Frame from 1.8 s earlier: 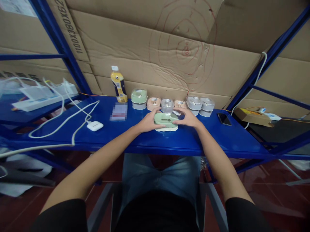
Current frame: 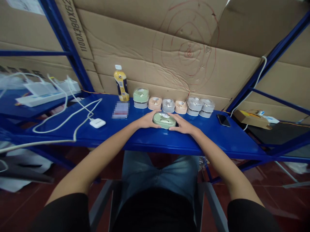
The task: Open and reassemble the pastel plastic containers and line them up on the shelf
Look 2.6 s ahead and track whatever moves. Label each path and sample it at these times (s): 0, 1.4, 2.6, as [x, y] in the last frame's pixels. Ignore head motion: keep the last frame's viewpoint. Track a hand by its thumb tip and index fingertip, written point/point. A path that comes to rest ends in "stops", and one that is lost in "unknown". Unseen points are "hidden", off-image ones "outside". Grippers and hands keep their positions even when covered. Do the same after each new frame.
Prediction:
green plastic container tray: [164, 121] [180, 99] [182, 102]
clear plastic lid: [165, 117] [181, 97] [183, 99]
pale container base: [164, 126] [180, 103] [182, 106]
peach plastic container: [155, 103] [155, 103] [164, 120]
left hand: [161, 128]/[163, 112] [160, 114]/[160, 103] [165, 130]/[164, 110]
right hand: [168, 130]/[166, 113] [172, 98]/[181, 95] [160, 127]/[163, 112]

